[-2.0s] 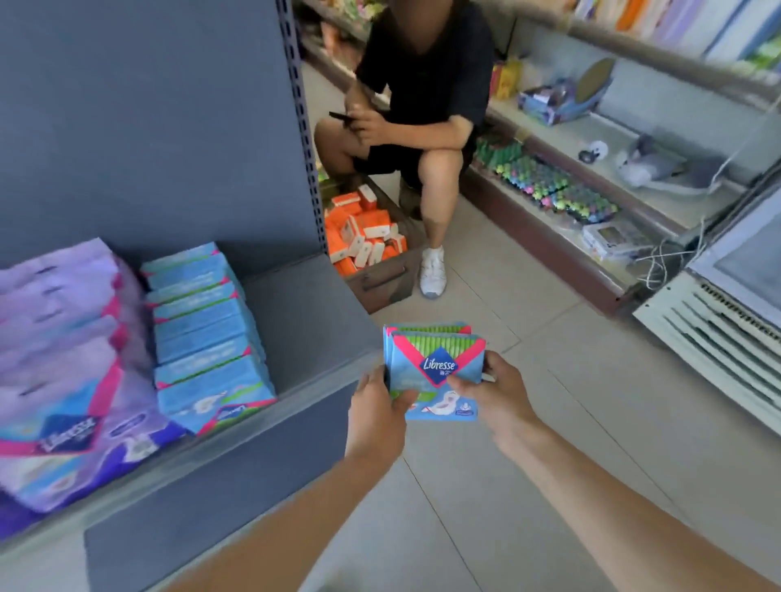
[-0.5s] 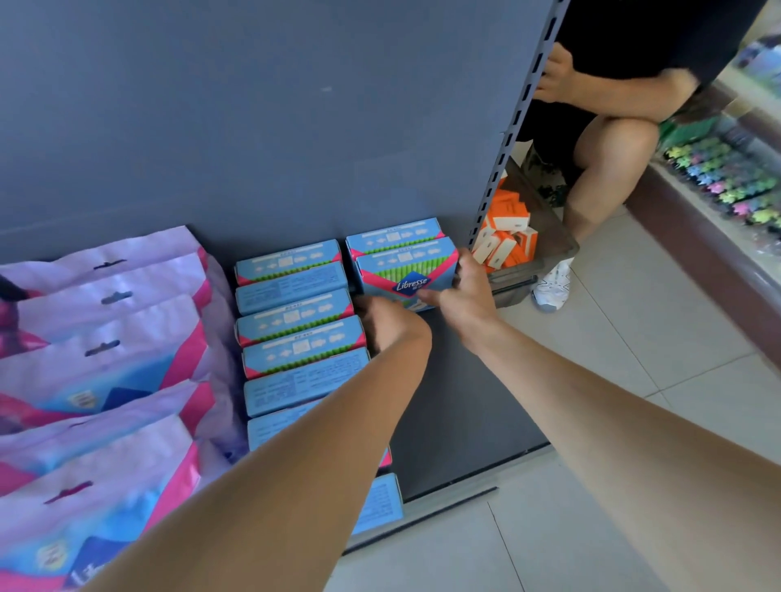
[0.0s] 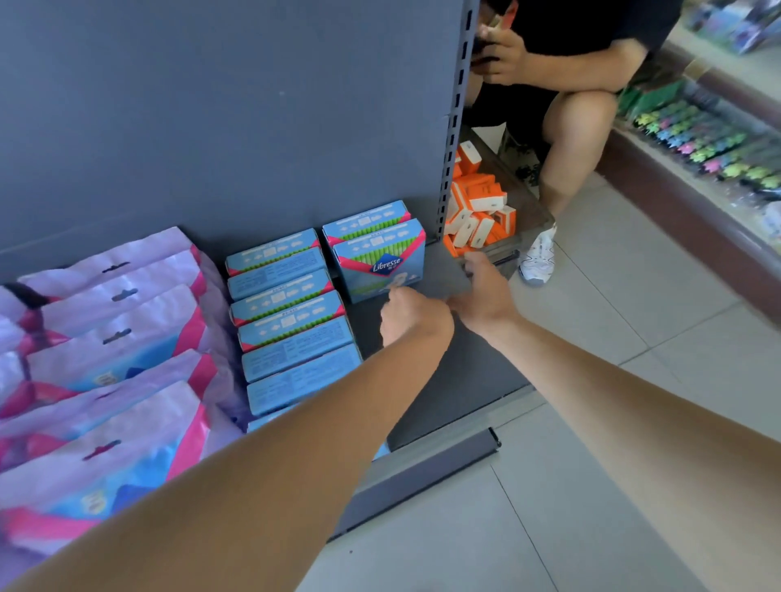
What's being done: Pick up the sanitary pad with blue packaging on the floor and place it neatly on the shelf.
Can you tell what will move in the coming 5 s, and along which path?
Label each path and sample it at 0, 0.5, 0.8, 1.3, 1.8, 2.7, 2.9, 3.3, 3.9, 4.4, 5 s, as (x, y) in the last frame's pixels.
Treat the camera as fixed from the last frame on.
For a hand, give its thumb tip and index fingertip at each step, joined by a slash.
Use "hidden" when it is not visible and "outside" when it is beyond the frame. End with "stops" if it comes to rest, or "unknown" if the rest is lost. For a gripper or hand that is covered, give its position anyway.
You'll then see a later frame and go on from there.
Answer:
blue Libresse pad packs (pair): hidden outside outside outside outside outside outside outside (468, 334) (398, 281) (396, 295)
left hand: (426, 304)/(405, 303) (738, 573)/(724, 560) outside outside outside outside outside outside (440, 367)/(412, 333) (386, 320)/(353, 304) (434, 349)/(413, 341)
right hand: (443, 300)/(457, 259) outside outside outside outside outside outside outside (504, 352)/(506, 323) (423, 297)/(430, 264) (461, 321)/(461, 290)

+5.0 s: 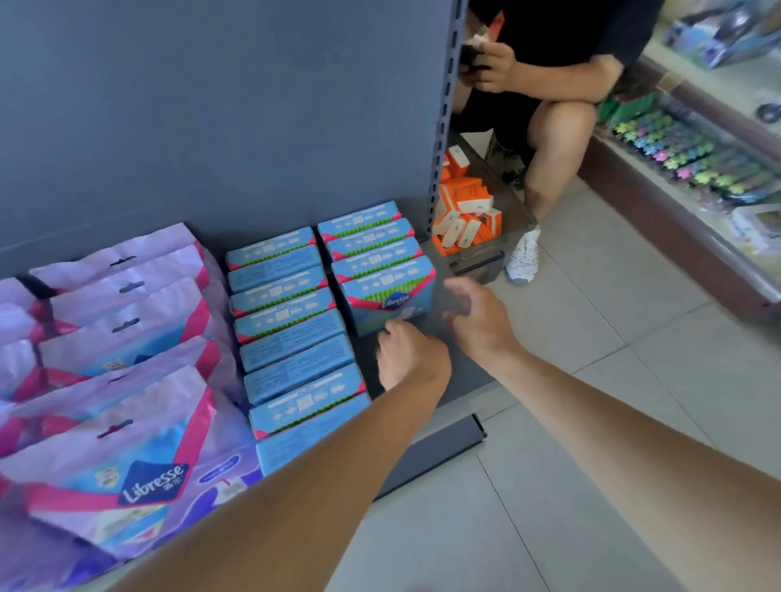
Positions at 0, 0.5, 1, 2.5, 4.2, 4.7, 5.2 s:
blue Libresse pad packs (pair): outside outside outside outside (405, 315) (404, 317) (397, 317)
left hand: (421, 338)/(402, 332) (654, 524)/(646, 504) outside outside (396, 353)/(350, 330) (411, 350)/(376, 366) (473, 398)/(458, 393)
right hand: (447, 313)/(446, 284) (754, 585)/(753, 583) outside outside (419, 338)/(435, 308) (424, 345)/(444, 315) (508, 392)/(514, 370)

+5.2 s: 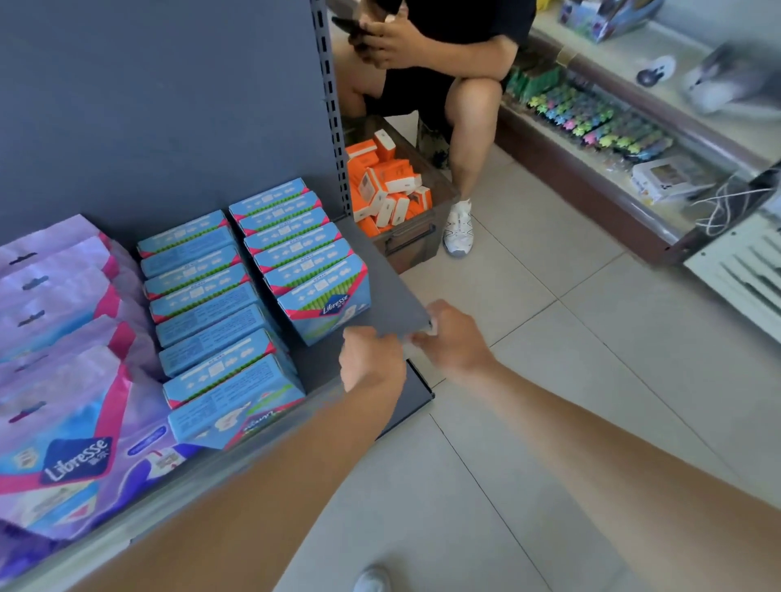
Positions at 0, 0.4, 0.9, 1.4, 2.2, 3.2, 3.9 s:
blue Libresse pad packs (pair): outside outside outside outside outside (394, 349) (342, 316)
left hand: (381, 343)/(372, 342) (544, 495)/(543, 487) outside outside outside (394, 359)/(353, 350) (342, 347)/(297, 337)
right hand: (412, 333)/(420, 315) (653, 541)/(644, 526) outside outside outside (425, 365)/(426, 338) (351, 338)/(360, 303)

